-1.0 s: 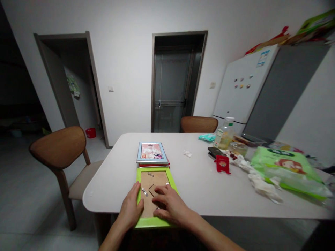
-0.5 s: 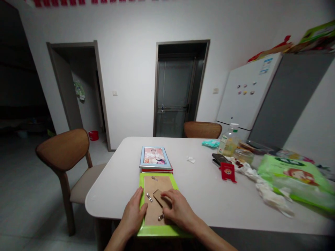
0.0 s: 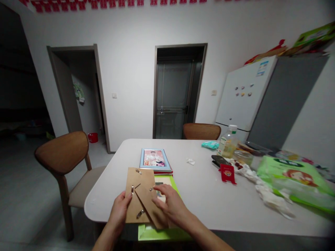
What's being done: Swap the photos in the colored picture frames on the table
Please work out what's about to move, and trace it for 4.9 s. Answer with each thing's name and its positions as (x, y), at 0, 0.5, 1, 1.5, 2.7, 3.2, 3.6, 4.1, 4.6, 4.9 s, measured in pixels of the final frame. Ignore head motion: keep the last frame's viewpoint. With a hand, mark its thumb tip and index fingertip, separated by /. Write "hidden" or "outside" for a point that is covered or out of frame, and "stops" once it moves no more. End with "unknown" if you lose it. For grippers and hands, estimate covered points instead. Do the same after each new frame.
brown backing board with stand: (143, 196) (124, 202) stops
photo of woman in yellow dress with cream backing sheet: (162, 190) (166, 202) (160, 191) (140, 200) (131, 186) (169, 195) (172, 200) (172, 201) (169, 201) (167, 202)
left hand: (135, 193)/(137, 193) (113, 198)/(111, 191) (175, 218)/(175, 193) (128, 204)/(125, 192) (127, 197)/(130, 187) (153, 208)/(149, 195) (163, 243)/(163, 214) (158, 246)/(161, 214) (158, 247)/(164, 221) (159, 246)/(165, 221)
right hand: (157, 199)/(154, 189) (182, 196)/(180, 183) (174, 189)/(180, 173) (187, 193)/(186, 183) (172, 194)/(167, 189) (180, 189)/(176, 181) (180, 190)/(172, 180) (177, 190)/(168, 180) (173, 187)/(170, 184) (173, 188)/(175, 187)

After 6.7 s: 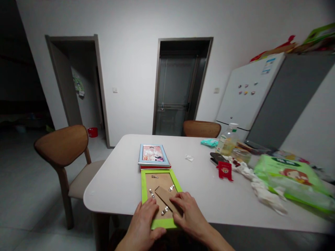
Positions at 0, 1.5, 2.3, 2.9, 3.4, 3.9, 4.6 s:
green picture frame: (162, 195) (161, 195) (161, 196) (160, 198) (162, 197) (182, 180) (205, 183)
left hand: (160, 229)/(160, 208) (156, 231)/(157, 206) (155, 234)/(157, 206) (152, 238)/(153, 209) (160, 236)/(168, 212) (182, 207)/(176, 197) (196, 206)/(194, 191)
right hand: (177, 213)/(170, 202) (169, 214)/(161, 209) (154, 193)/(152, 194) (157, 175)/(157, 176) (177, 175)/(175, 176) unknown

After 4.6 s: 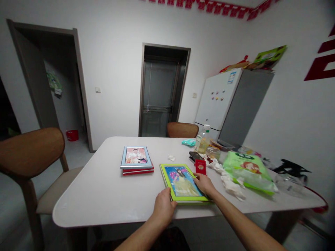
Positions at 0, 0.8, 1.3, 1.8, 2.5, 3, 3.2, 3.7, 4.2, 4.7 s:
light blue picture frame: (136, 156) (134, 161) (142, 170) (142, 200) stops
left hand: (175, 205)/(174, 190) (134, 176)/(133, 176) (135, 194)/(137, 181) (149, 227)/(157, 215) (136, 241)/(142, 217) (131, 242)/(137, 227) (131, 241)/(138, 223) (131, 242)/(137, 219) (130, 243)/(135, 228) (128, 243)/(136, 222)
right hand: (195, 178)/(192, 174) (140, 175)/(137, 172) (156, 167)/(152, 160) (158, 194)/(159, 181) (157, 195)/(153, 190) (150, 206)/(144, 200) (143, 222)/(138, 221) (130, 202)/(128, 201) (128, 199)/(127, 200) (138, 183)/(136, 182)

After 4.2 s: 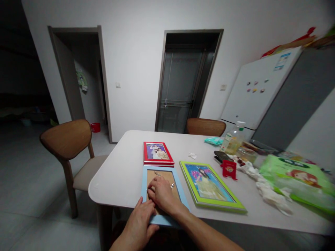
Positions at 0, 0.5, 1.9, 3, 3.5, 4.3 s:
light blue picture frame: (163, 193) (164, 192) (166, 194) (179, 192) (168, 189) (167, 212)
brown backing board with stand: (165, 183) (165, 183) (127, 184) (124, 186) stops
pink photo of man with cream backing sheet: hidden hidden (162, 191) (162, 174) (150, 166) (152, 170)
left hand: (154, 228)/(159, 216) (152, 227)/(159, 210) (120, 183)/(118, 174) (174, 202)/(174, 179) (148, 184)/(152, 172) (143, 180)/(137, 169)
right hand: (150, 188)/(149, 189) (159, 175)/(157, 173) (178, 188)/(176, 179) (179, 175)/(180, 161) (178, 177)/(180, 167) (165, 176)/(159, 170)

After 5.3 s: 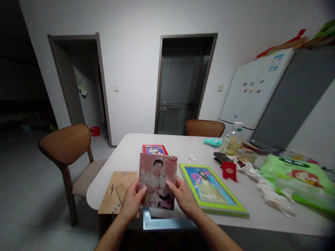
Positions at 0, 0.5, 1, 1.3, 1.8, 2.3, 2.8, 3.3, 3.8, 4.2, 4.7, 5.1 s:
light blue picture frame: (164, 215) (164, 215) (164, 215) (165, 198) stops
brown backing board with stand: (120, 192) (120, 192) (120, 192) (120, 192) (120, 192) (120, 192) (120, 190) (161, 195) stops
pink photo of man with cream backing sheet: (158, 181) (166, 190) (167, 189) (173, 192) (165, 193) (164, 196) (165, 195) hidden hidden hidden hidden hidden
left hand: (149, 187)/(149, 181) (156, 193)/(158, 185) (163, 199)/(164, 197) (152, 203)/(151, 194) (164, 231)/(164, 210) (144, 230)/(149, 203) (113, 208)/(114, 195) (160, 220)/(160, 201) (161, 233)/(160, 210) (158, 233)/(158, 214) stops

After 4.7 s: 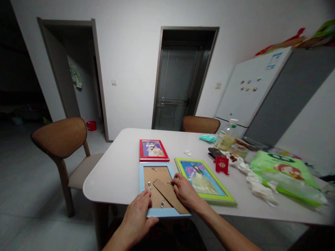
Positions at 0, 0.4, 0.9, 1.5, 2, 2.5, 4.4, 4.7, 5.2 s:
light blue picture frame: (160, 187) (159, 187) (159, 187) (158, 188) (158, 188) (161, 191) (203, 177) stops
red picture frame with purple photo: (153, 149) (153, 149) (153, 149) (153, 149) (153, 149) (153, 149) (155, 148) (152, 152) (150, 167)
left hand: (154, 220)/(155, 202) (152, 220)/(153, 203) (151, 220)/(153, 205) (151, 221)/(152, 206) (151, 222)/(151, 198) (157, 229)/(159, 204) unknown
right hand: (176, 184)/(170, 185) (166, 211)/(157, 210) (158, 192)/(151, 189) (152, 181)/(148, 182) (154, 167)/(155, 169) (157, 162)/(158, 167) (158, 164)/(155, 156) (154, 165)/(151, 163) (159, 163)/(158, 156)

